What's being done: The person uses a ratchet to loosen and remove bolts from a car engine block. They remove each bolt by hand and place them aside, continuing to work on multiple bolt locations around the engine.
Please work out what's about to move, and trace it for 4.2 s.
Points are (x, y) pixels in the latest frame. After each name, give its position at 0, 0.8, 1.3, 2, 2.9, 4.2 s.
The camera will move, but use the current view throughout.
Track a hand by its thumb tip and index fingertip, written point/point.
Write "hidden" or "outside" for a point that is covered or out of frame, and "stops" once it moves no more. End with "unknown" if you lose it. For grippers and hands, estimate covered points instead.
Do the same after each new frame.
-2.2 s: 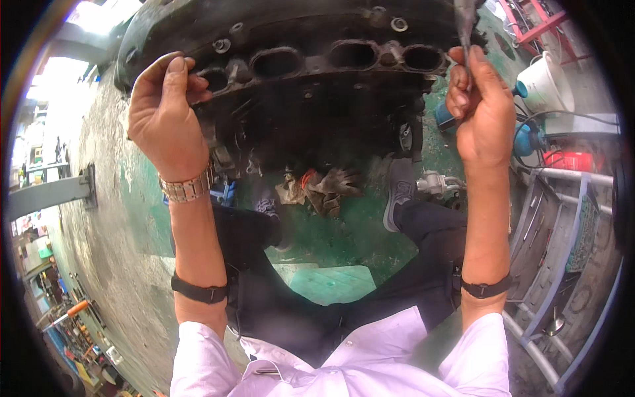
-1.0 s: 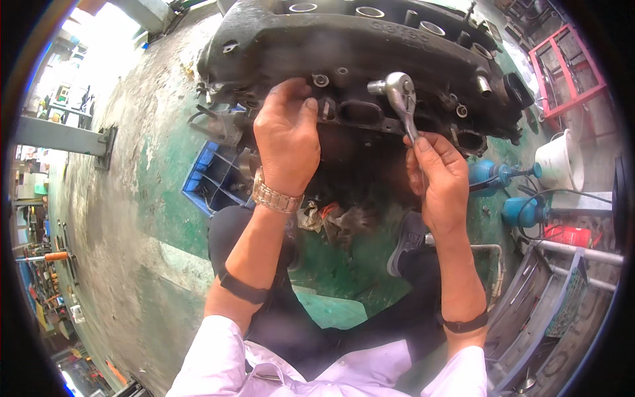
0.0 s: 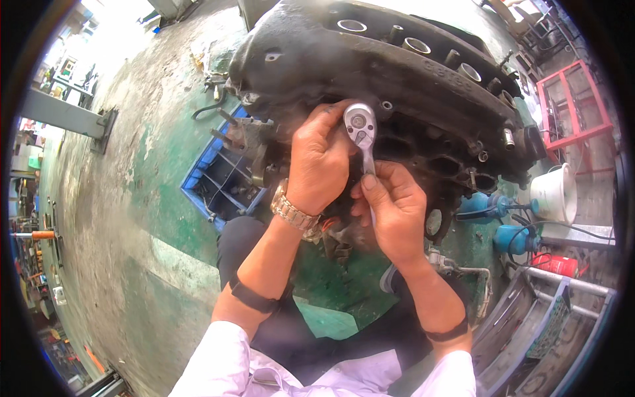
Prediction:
chrome ratchet wrench with socket: (368, 162) (327, 146) (320, 145) (357, 148) (422, 139) (474, 161)
left hand: (344, 129)/(356, 108) (322, 108)/(323, 98) (329, 99)/(334, 98) (333, 105)/(335, 105) (362, 134)/(351, 105) (353, 119)/(355, 108)
right hand: (367, 177)/(362, 169) (319, 164)/(311, 162) (312, 188)/(311, 176) (360, 180)/(356, 174) (421, 150)/(428, 130) (461, 168)/(477, 157)

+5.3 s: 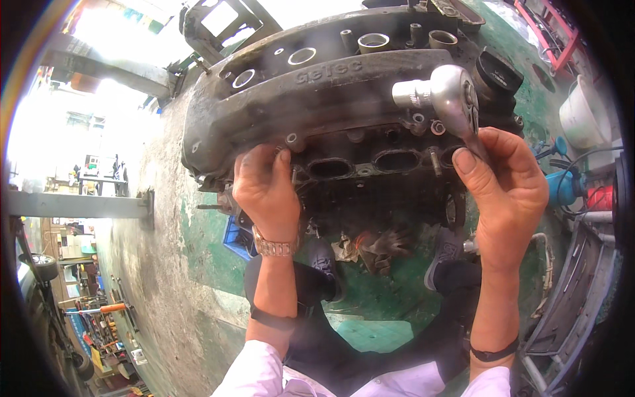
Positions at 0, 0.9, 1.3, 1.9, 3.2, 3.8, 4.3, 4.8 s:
chrome ratchet wrench with socket: (472, 141) (480, 139) (479, 139) (479, 137) (484, 133) (488, 129) (484, 129) (478, 127)

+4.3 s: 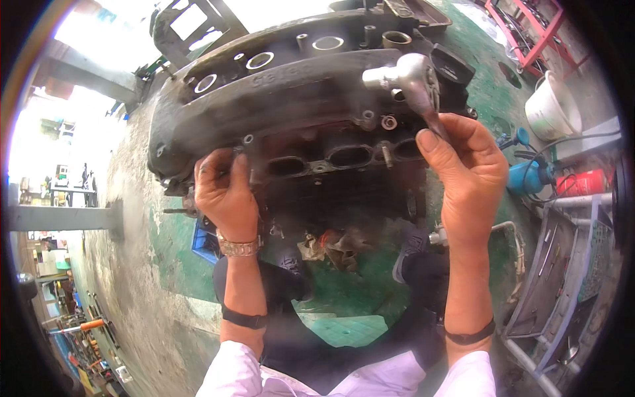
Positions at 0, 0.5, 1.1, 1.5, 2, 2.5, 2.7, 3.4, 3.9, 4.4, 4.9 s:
left hand: (240, 157)/(229, 151) (244, 159)/(230, 149) (246, 156)/(232, 151) (246, 157)/(234, 153) (247, 155)/(232, 149) (248, 157)/(232, 149) (247, 157)/(234, 151) (251, 155)/(237, 148) (251, 154)/(242, 146) (254, 151)/(241, 148) (240, 149)/(230, 151)

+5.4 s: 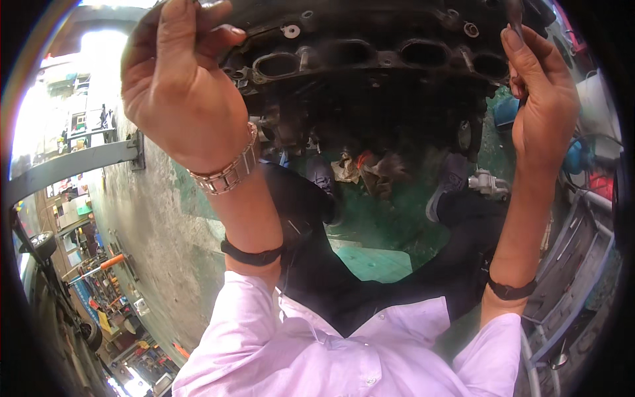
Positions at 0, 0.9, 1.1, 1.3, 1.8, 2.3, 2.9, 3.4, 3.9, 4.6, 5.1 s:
chrome ratchet wrench with socket: (515, 20) (535, 31) (538, 47) (529, 72) (538, 78) hidden (573, 76) (531, 77) (555, 77) (527, 79) (488, 71)
left hand: (174, 20)/(179, 7) (120, 78)/(118, 67) (81, 130)/(75, 125) (66, 165)/(68, 176) (100, 104)/(96, 98) (214, 45)/(224, 32) (429, 56)/(427, 56) (455, 54)/(450, 36) (457, 36)/(451, 26) (449, 34)/(447, 20) (447, 67)/(444, 33)
right hand: (510, 39)/(511, 28) (549, 48)/(520, 29) (553, 49)/(524, 29) (551, 55)/(524, 29) (575, 57)/(544, 36) unknown

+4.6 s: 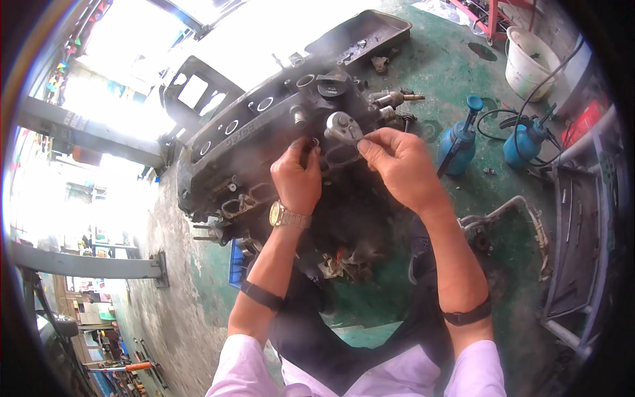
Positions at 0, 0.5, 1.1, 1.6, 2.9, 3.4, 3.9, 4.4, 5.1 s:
chrome ratchet wrench with socket: (361, 144) (345, 157) (327, 172) (304, 169) (334, 165) (346, 135) (343, 124) (354, 132) (379, 141)
left hand: (314, 148)/(310, 139) (325, 169)/(317, 147) (312, 174)/(311, 158) (297, 146)/(294, 134) (294, 136)/(299, 133) (299, 140)/(304, 139) (306, 149)/(299, 133) (323, 152)/(315, 135) (286, 169)/(286, 163)
right hand: (363, 144)/(363, 146) (347, 160)/(345, 164) (324, 168)/(319, 170) (298, 168)/(299, 171) (337, 177)/(341, 175) (359, 135)/(367, 110) (356, 121)/(365, 86) (373, 132)/(371, 107) (388, 143)/(382, 131)

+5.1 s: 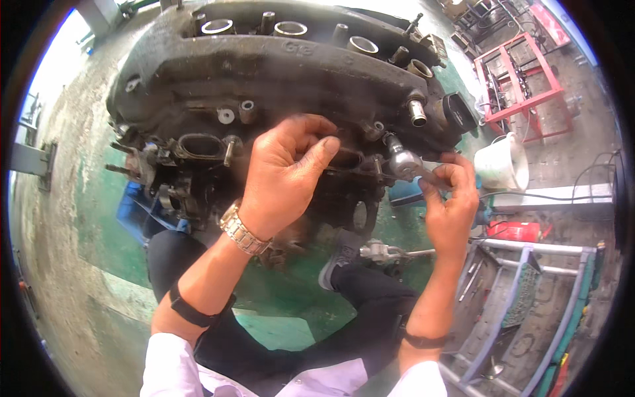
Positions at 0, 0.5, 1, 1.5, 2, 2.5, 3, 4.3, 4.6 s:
chrome ratchet wrench with socket: (427, 175) (410, 185) (438, 173) (417, 195) (392, 206) (384, 204) (434, 188) (404, 180) (402, 175)
left hand: (335, 144)/(332, 133) (340, 153)/(340, 144) (337, 160)/(337, 154) (364, 180)/(366, 173) (377, 185)/(383, 167) (350, 168)/(352, 169) (349, 205)/(345, 204) (339, 195)/(342, 197) (331, 192)/(337, 189)
right hand: (431, 182)/(440, 172) (405, 186)/(406, 177) (440, 170)/(433, 168) (451, 169)/(406, 185) (422, 178)/(377, 204) (398, 181)/(366, 208) (461, 170)/(422, 176) (374, 183)/(387, 172) (379, 174)/(390, 167)

